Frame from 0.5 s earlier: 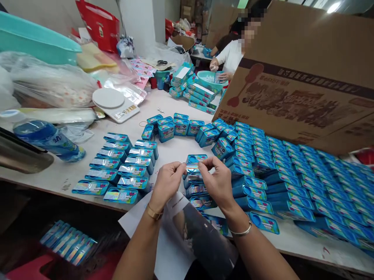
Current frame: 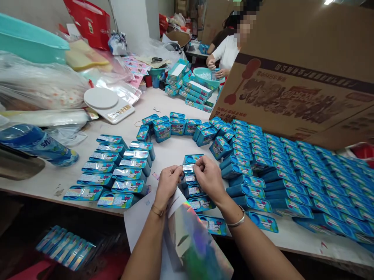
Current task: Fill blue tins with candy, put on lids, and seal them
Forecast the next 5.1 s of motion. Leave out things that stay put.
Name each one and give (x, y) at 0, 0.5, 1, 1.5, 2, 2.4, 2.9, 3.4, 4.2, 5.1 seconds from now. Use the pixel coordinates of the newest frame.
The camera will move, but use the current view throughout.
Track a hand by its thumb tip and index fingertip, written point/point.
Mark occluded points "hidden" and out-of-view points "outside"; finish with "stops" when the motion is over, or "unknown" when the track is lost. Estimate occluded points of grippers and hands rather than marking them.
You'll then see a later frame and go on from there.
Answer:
holographic sticker sheet: (196, 241) (204, 261) outside outside (203, 274) (195, 279) (186, 242) (177, 215) (180, 209) (174, 246)
row of blue tins: (195, 184) (195, 184) (195, 184) (195, 184) (195, 184) (195, 184) (195, 184) (195, 184) (196, 183) (161, 176)
shiny seal sticker: hidden hidden hidden hidden (204, 237) (211, 219) (195, 175) (189, 156) hidden hidden
left hand: (183, 166)/(182, 178) (168, 179)/(173, 184) (200, 251)/(198, 224) (211, 243)/(205, 230) (196, 222)/(193, 215) (172, 228)/(193, 209) (185, 177)/(186, 186) (182, 157)/(179, 166) (183, 165)/(178, 171) (164, 206)/(155, 197)
right hand: (198, 166)/(198, 168) (192, 196)/(190, 182) (208, 246)/(199, 239) (215, 254)/(211, 252) (219, 249)/(210, 251) (223, 193)/(220, 200) (206, 168)/(205, 174) (199, 153)/(198, 157) (203, 155)/(200, 148) unknown

